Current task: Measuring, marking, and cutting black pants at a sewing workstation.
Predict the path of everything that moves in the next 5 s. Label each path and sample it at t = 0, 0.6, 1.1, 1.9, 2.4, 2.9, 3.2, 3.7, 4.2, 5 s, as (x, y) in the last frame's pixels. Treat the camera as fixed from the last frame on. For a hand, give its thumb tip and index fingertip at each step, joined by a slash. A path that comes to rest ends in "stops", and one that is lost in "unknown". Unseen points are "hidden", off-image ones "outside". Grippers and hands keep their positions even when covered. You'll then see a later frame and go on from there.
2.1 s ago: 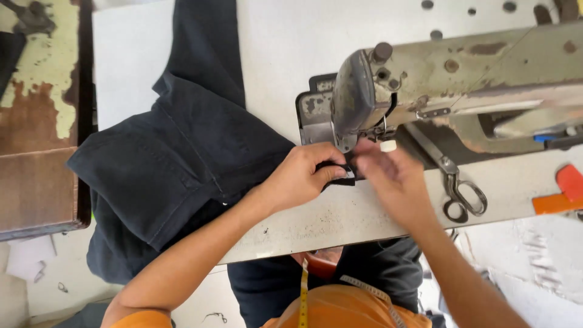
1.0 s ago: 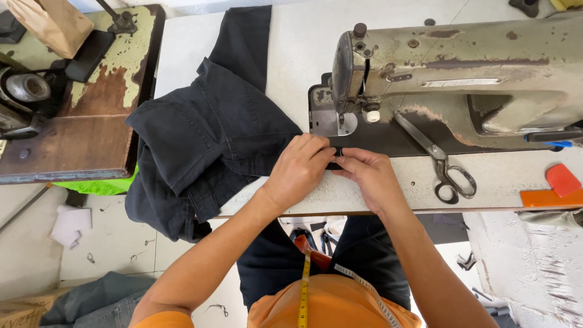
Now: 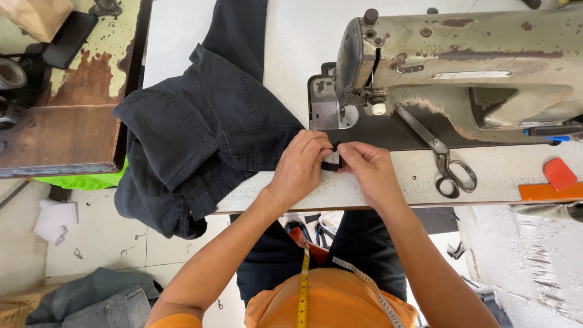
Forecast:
black pants: (200, 129) (201, 127) (201, 128) (198, 128) (196, 119) (202, 117) (208, 110) (213, 106) (210, 108) (205, 114)
left hand: (331, 148)/(330, 148) (332, 148)/(329, 148) (334, 149)/(335, 147) (329, 140)/(328, 144) (335, 133)/(333, 137) (336, 137)/(333, 133) (336, 137)/(331, 136) (336, 129)/(331, 135) (331, 132)/(325, 135) (327, 132)/(322, 139)
right hand: (340, 146)/(333, 148) (340, 158)/(333, 154) (336, 159)/(335, 156) (342, 140)/(343, 133) (353, 121)/(353, 119) (336, 170)/(337, 146) (337, 169)/(337, 146) (335, 168)/(337, 143) stops

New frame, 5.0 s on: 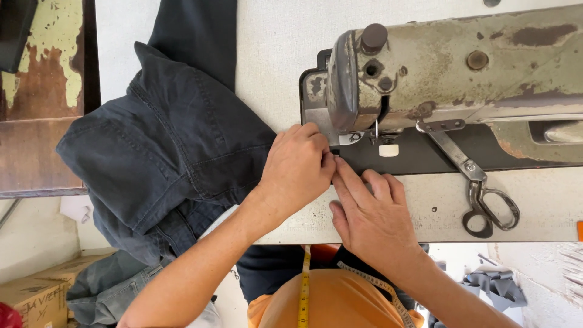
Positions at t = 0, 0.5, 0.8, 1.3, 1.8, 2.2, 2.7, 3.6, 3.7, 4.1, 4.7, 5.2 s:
black pants: (167, 148) (185, 139) (190, 145) (195, 150) (191, 151) (192, 146) (186, 149) (174, 148) (173, 148) (175, 147) (172, 146) (170, 147)
left hand: (328, 152)/(321, 159) (332, 163)/(315, 159) (328, 163)/(329, 170) (332, 167)/(332, 169) (331, 162)/(324, 165) (334, 163)/(334, 155) (326, 156)/(327, 159) (328, 161)/(322, 166) (324, 158)/(319, 173) (330, 159)/(321, 168) (324, 158)/(319, 166) (325, 153)/(320, 163)
right hand: (334, 203)/(334, 171) (335, 205)/(338, 171) (336, 205)/(341, 175) (338, 207)/(341, 173) (338, 210)/(343, 180) (339, 208)/(340, 175) (339, 208)/(339, 173) (336, 202)/(336, 170) stops

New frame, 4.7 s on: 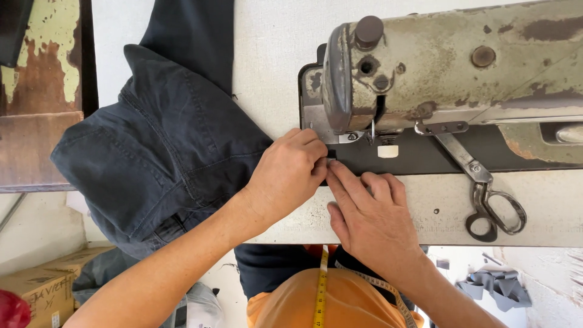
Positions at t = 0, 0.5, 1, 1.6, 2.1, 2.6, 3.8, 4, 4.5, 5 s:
black pants: (164, 144) (162, 145) (163, 146) (159, 161) (159, 154) (159, 143) (162, 149) (162, 148) (161, 147) (161, 161)
left hand: (321, 157)/(316, 165) (323, 152)/(318, 162) (322, 152)/(316, 158) (320, 165)/(314, 161) (324, 144)/(319, 152) (334, 126)/(329, 131) (335, 121)/(332, 129) (334, 122)/(331, 128) (335, 128)/(332, 134) (338, 159)/(331, 154)
right hand: (331, 205)/(329, 173) (331, 205)/(329, 172) (331, 204)/(328, 171) (325, 206)/(327, 171) (322, 201)/(333, 160) (325, 192)/(341, 142) outside outside outside (361, 166)/(356, 158)

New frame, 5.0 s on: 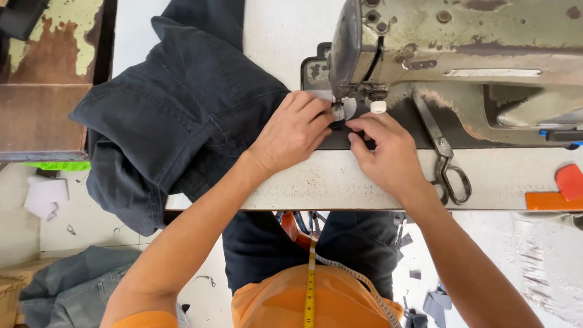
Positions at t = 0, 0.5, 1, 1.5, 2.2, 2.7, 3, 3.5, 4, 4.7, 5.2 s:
black pants: (182, 114) (182, 114) (183, 116) (181, 116) (192, 118) (199, 118) (198, 118) (192, 115) (185, 112) (195, 110) (195, 109)
left hand: (336, 125)/(329, 122) (331, 121)/(328, 118) (331, 119)/(327, 121) (338, 123)/(337, 121) (332, 132)/(338, 126) (337, 130)/(332, 129) (341, 130)/(334, 129) (340, 132)/(338, 132) (339, 125)/(335, 124) (334, 114)/(337, 116) (340, 124)/(341, 125)
right hand: (354, 132)/(350, 125) (343, 120)/(346, 119) (344, 120)/(342, 121) (345, 148)/(341, 140) (353, 154)/(344, 142) (355, 155)/(344, 141) stops

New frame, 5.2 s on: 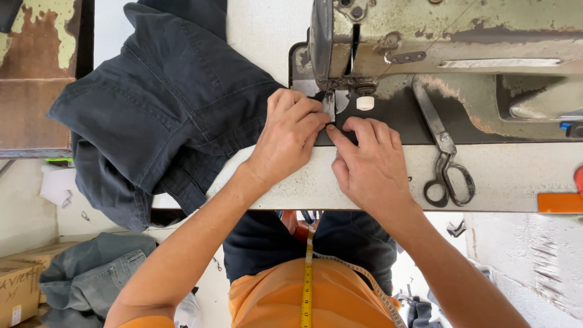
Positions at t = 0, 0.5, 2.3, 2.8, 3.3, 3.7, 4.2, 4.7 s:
black pants: (167, 108) (162, 108) (156, 103) (154, 103) (149, 112) (114, 142) (108, 147) (106, 151)
metal tailor's scissors: (445, 144) (445, 144) (445, 144) (445, 144) (445, 144) (442, 144) (309, 176) (273, 159)
left hand: (326, 120)/(327, 121) (327, 123)/(327, 123) (319, 107)/(324, 97) (314, 65)/(318, 50) (305, 66)/(279, 78) (242, 83)/(247, 88) (229, 79)/(236, 86) (233, 81)/(234, 90)
right hand: (344, 151)/(331, 133) (342, 151)/(332, 133) (526, 142)/(535, 122) unknown

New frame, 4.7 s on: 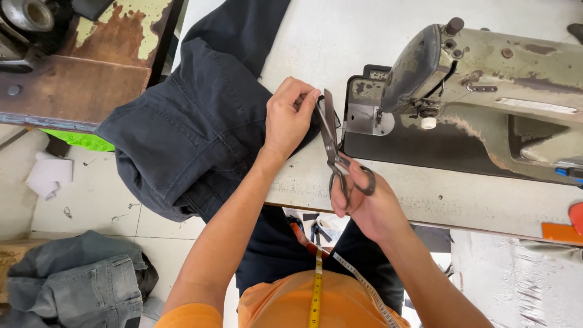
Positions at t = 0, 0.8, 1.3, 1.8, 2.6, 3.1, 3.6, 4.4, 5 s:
black pants: (194, 128) (191, 126) (219, 160) (95, 48) (225, 121) (221, 118) (211, 117) (218, 119) (220, 122)
metal tailor's scissors: (334, 159) (465, 166) stops
left hand: (316, 89)/(314, 97) (275, 135)/(282, 129) (157, 94)/(163, 87) unknown
right hand: (354, 165)/(329, 153) (445, 204)/(455, 174) (281, 147)/(285, 148) outside (327, 155)/(322, 154) (310, 151)/(305, 150) (307, 141)/(297, 143) (299, 154)/(304, 157) (287, 152)/(287, 150)

